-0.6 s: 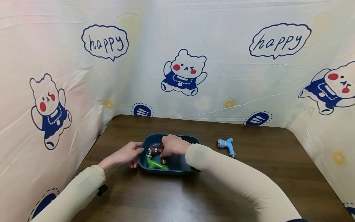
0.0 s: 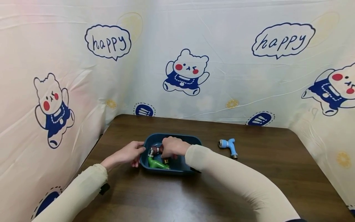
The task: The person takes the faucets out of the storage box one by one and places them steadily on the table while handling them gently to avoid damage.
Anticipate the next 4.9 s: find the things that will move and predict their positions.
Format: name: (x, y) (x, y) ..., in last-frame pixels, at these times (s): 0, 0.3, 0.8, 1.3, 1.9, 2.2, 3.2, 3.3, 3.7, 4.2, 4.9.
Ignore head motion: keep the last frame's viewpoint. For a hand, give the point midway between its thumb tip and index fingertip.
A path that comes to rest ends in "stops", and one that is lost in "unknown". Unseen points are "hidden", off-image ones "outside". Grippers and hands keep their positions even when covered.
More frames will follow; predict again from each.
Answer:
dark red faucet: (161, 150) (165, 151) (169, 151) (168, 151) (169, 151) (169, 151) (171, 151) (172, 152) (173, 152) (174, 150) (178, 150)
right hand: (158, 156) (163, 154) (168, 154) (165, 154) (166, 154) (167, 153) (171, 153) (172, 154) (173, 154) (175, 154) (179, 154)

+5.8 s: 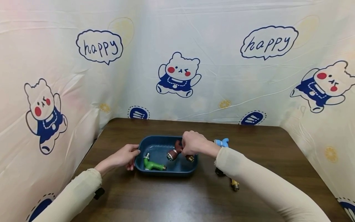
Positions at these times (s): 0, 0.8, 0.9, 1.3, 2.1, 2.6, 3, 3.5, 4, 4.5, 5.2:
dark red faucet: (178, 150) (184, 149) (184, 150) (187, 150) (195, 149) (200, 148) (203, 147) (209, 147) (213, 145) (217, 146) (222, 147)
right hand: (180, 155) (185, 154) (185, 155) (188, 154) (197, 154) (202, 153) (205, 153) (210, 152) (213, 152) (218, 153) (222, 154)

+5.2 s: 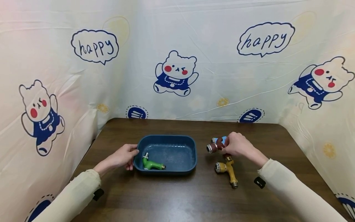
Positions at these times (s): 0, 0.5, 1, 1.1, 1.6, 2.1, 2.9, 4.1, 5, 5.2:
dark red faucet: (220, 146) (223, 146) (227, 145) (228, 145) (232, 144) (236, 144) (241, 143) (248, 144) stops
right hand: (220, 152) (223, 153) (227, 153) (228, 153) (232, 151) (235, 152) (241, 151) (248, 150) stops

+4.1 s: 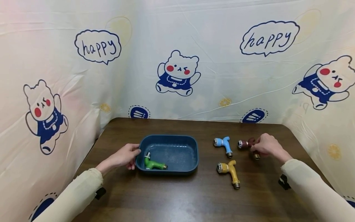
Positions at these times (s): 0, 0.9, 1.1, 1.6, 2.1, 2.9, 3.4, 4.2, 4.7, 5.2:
right hand: (250, 151) (252, 151) (252, 151) (252, 151) (252, 151) (251, 152) (250, 152) (245, 147) (239, 146) (230, 146)

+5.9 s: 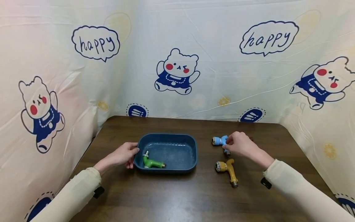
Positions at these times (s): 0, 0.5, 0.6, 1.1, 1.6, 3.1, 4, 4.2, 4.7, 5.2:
right hand: (219, 147) (214, 146) (213, 146) (207, 147) (205, 147) (190, 146) (180, 146) (176, 146) (170, 148) (164, 151)

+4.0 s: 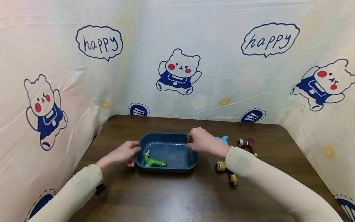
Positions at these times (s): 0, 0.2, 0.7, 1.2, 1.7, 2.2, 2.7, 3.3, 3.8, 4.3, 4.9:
green faucet: (153, 162) (153, 162) (153, 162) (153, 162) (153, 162) (153, 162) (153, 162) (153, 162) (155, 159) (160, 156) (160, 156)
right hand: (181, 145) (178, 146) (171, 147) (165, 150) (160, 152) (155, 154) (150, 161) (149, 162) (152, 161) (157, 160) (157, 161)

